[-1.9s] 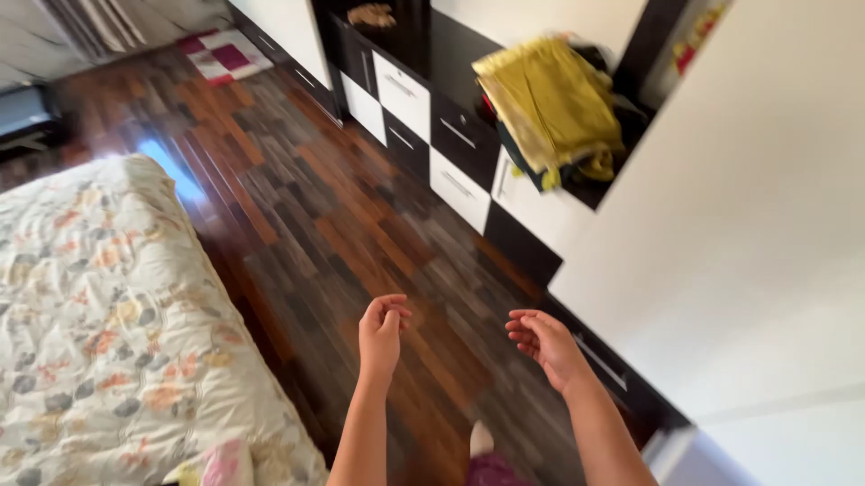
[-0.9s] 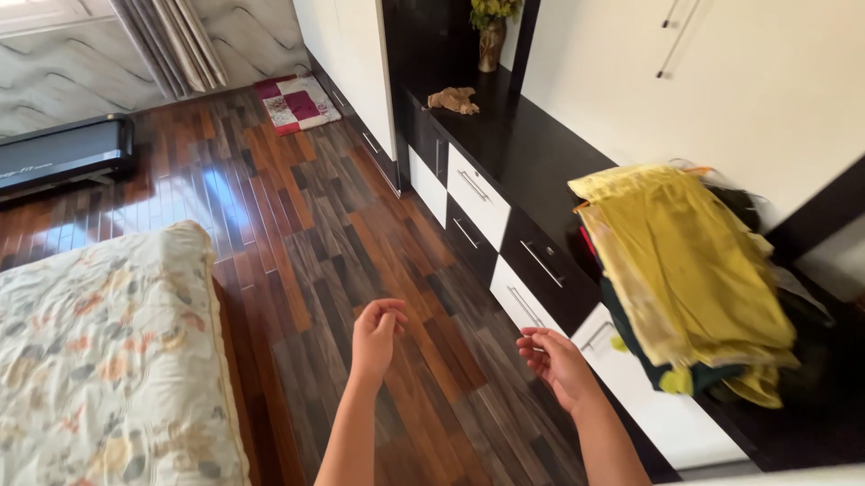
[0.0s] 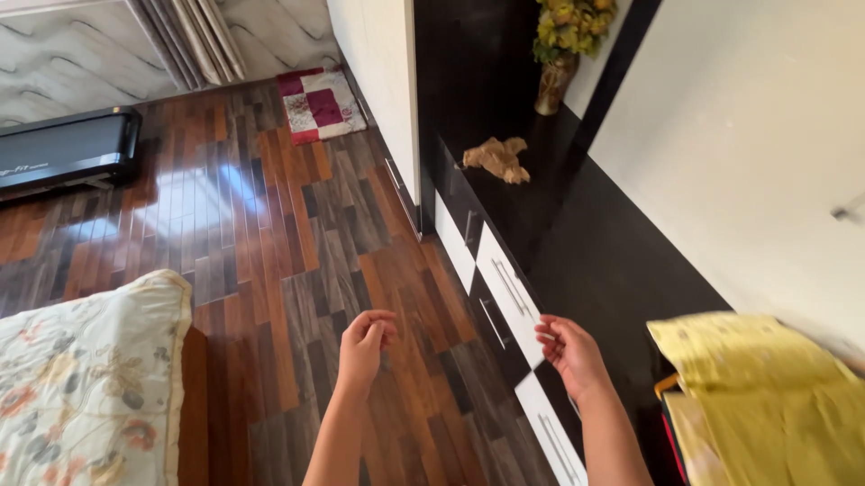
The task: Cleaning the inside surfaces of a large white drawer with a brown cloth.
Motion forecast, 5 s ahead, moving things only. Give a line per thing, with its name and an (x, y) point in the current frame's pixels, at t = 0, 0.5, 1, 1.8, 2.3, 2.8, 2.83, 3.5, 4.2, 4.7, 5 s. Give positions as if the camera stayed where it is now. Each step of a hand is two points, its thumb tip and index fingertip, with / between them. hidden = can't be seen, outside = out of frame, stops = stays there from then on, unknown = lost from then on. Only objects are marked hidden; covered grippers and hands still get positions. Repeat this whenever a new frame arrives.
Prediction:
brown cloth: (496, 159) (496, 159) (496, 159) (509, 153) (525, 156) (546, 231) (552, 239) (462, 462) outside outside hidden
left hand: (380, 322)/(392, 317) (383, 192)/(393, 188) (404, 153)/(412, 152) (434, 153)/(442, 154) (511, 201)/(528, 201) (556, 231)/(560, 245) (561, 234)/(565, 248) outside outside outside unknown
right hand: (557, 325)/(544, 320) (529, 223)/(519, 221) (530, 194)/(519, 198) (529, 189)/(532, 184) (549, 162)/(552, 154) (563, 325)/(575, 323) (561, 341)/(574, 338) outside outside outside unknown

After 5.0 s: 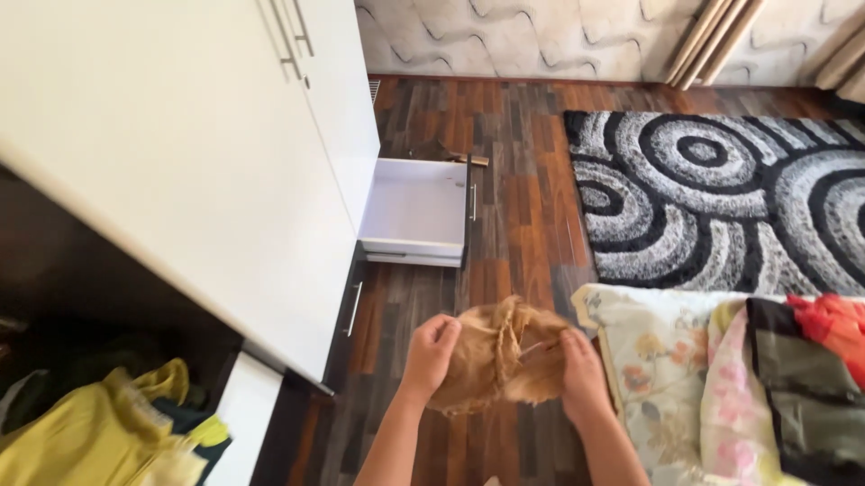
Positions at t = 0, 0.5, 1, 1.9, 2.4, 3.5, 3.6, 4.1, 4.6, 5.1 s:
brown cloth: (504, 355) (548, 247) (585, 184) (581, 103) (556, 79) (489, 110) (485, 121) (454, 176) (449, 220) (443, 239)
left hand: (459, 324)/(464, 331) (491, 232)/(491, 233) (573, 147)/(576, 159) (524, 86)/(518, 86) (469, 81)/(461, 80) (470, 156)/(456, 165) (467, 173)/(454, 183) (448, 240)/(442, 246) (439, 266)/(435, 262) (430, 262)/(428, 261)
right hand: (565, 335)/(552, 330) (617, 253)/(603, 245) (621, 185)/(605, 182) (597, 90)/(585, 95) (571, 63)/(556, 66) (488, 93)/(481, 102) (482, 106)/(476, 111) (462, 178)/(452, 174) (454, 220)/(446, 222) (451, 245)/(444, 246)

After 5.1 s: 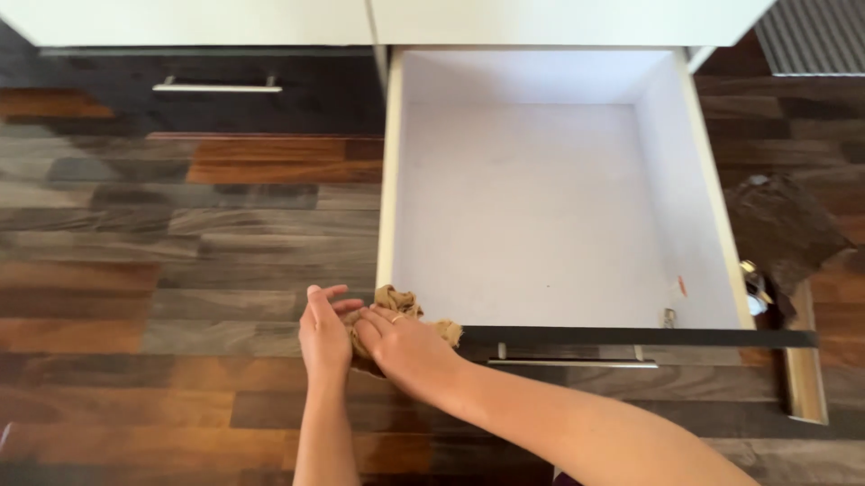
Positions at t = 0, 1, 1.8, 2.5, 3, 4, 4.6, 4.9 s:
brown cloth: (399, 313) (796, 325) (752, 334) (707, 326) (588, 316) (435, 334) (495, 354) (596, 356)
left hand: (314, 290)/(345, 291) (484, 267)/(472, 244) (481, 266)/(468, 245) (488, 268)/(491, 250) (475, 265)/(483, 249) (315, 293)/(357, 291) (444, 288)/(444, 277) (490, 293)/(488, 283)
right hand: (384, 342)/(369, 322) (822, 340)/(857, 329) (747, 372)/(714, 321) (684, 362)/(679, 313) (570, 346)/(559, 315) (417, 371)/(392, 330) (482, 401)/(461, 370) (590, 381)/(563, 356)

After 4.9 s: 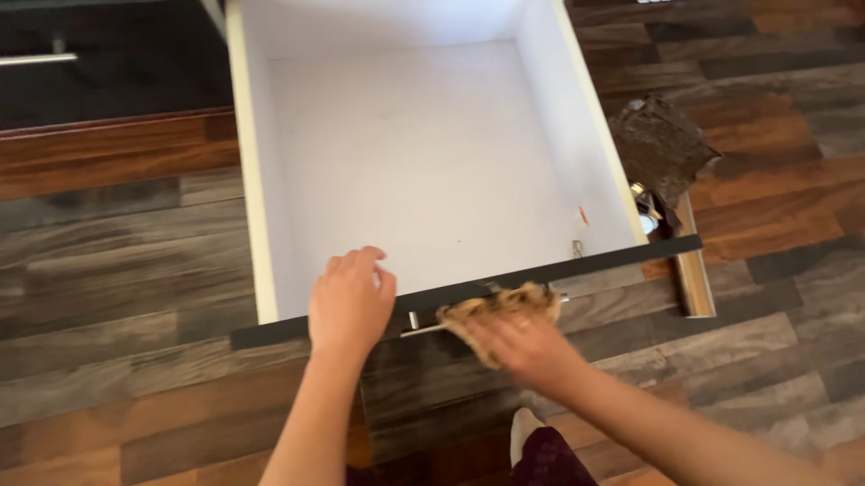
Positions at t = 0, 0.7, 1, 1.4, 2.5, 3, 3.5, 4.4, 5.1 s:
brown cloth: (500, 309) (452, 319) (552, 292) (563, 316) (385, 376) (389, 276) (576, 246) (379, 307) (231, 301)
left hand: (379, 270)/(377, 259) (374, 277)/(378, 269) (375, 277)/(376, 267) (373, 277)/(377, 267) (370, 274)/(373, 271) (337, 246)/(358, 236) (350, 240)/(354, 259) (278, 301)/(280, 275) (135, 303)/(125, 280)
right hand: (499, 334)/(468, 317) (431, 355)/(402, 334) (566, 333)/(524, 309) (561, 323)/(571, 294) (392, 357)/(376, 345) (363, 354)/(377, 284) (550, 274)/(555, 262) (368, 321)/(355, 308) (285, 311)/(224, 329)

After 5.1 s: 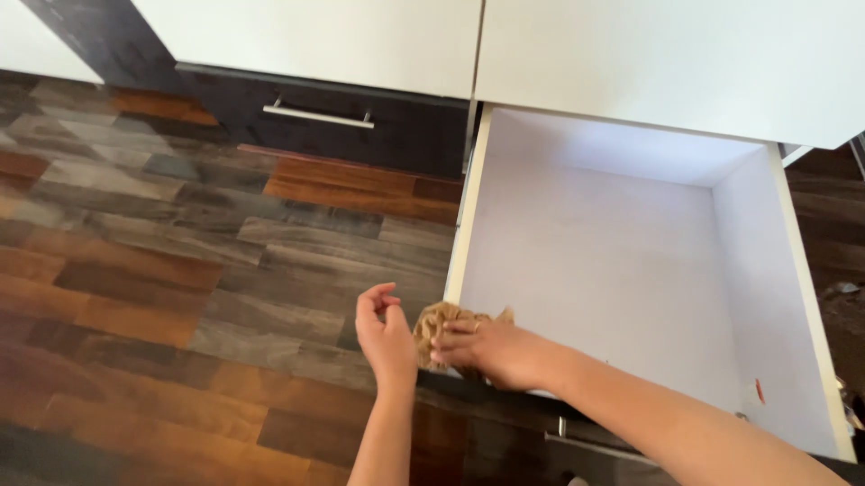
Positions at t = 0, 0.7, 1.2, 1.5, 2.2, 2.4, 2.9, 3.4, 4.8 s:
brown cloth: (446, 331) (482, 208) (479, 152) (515, 101) (563, 122) (622, 124) (677, 136) (732, 148) (794, 406)
left hand: (391, 307)/(392, 289) (442, 212)/(441, 195) (443, 187)/(442, 177) (459, 180)/(451, 167) (480, 190)/(469, 158) (482, 192)/(476, 156) (478, 197)/(473, 154) (477, 201)/(468, 151) (490, 295)/(478, 250)
right hand: (482, 356)/(434, 351) (508, 246)/(467, 237) (514, 174)/(466, 168) (506, 120)/(487, 97) (538, 123)/(537, 106) (603, 129)/(604, 106) (729, 154)/(743, 131) (741, 153)/(777, 121) (824, 409)/(826, 410)

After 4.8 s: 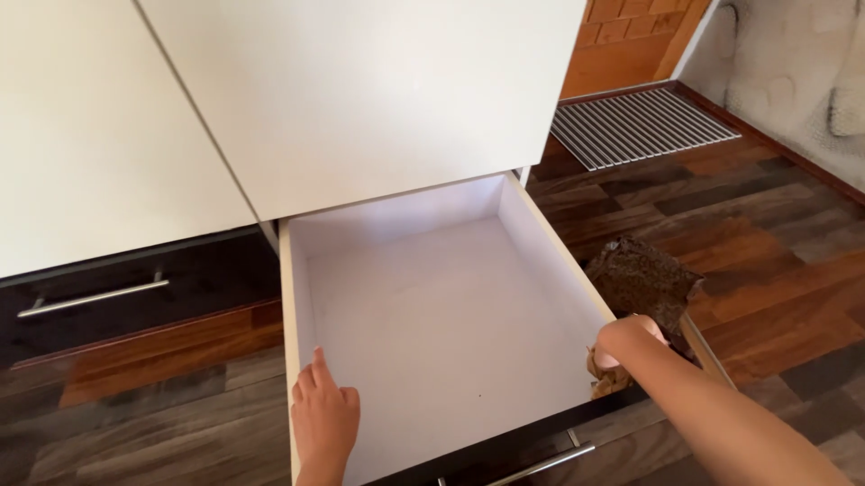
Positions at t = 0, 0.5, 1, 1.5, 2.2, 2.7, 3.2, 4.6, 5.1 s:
brown cloth: (611, 367) (484, 313) (444, 316) (432, 304) (410, 304) (417, 267) (375, 311) (488, 243) (335, 259)
left hand: (339, 390)/(312, 352) (357, 356)/(337, 321) (399, 304)/(402, 305) (346, 304)/(351, 302) (308, 315)/(292, 286) (323, 316)/(313, 284) (332, 312)/(322, 283) (318, 313)/(302, 282) (320, 312)/(302, 281)
right hand: (624, 359)/(630, 359) (494, 298)/(475, 296) (467, 289)/(435, 298) (486, 278)/(477, 284) (393, 301)/(419, 269) (420, 286)/(419, 269) (352, 393)/(343, 373) (471, 252)/(491, 244) (320, 272)/(313, 249)

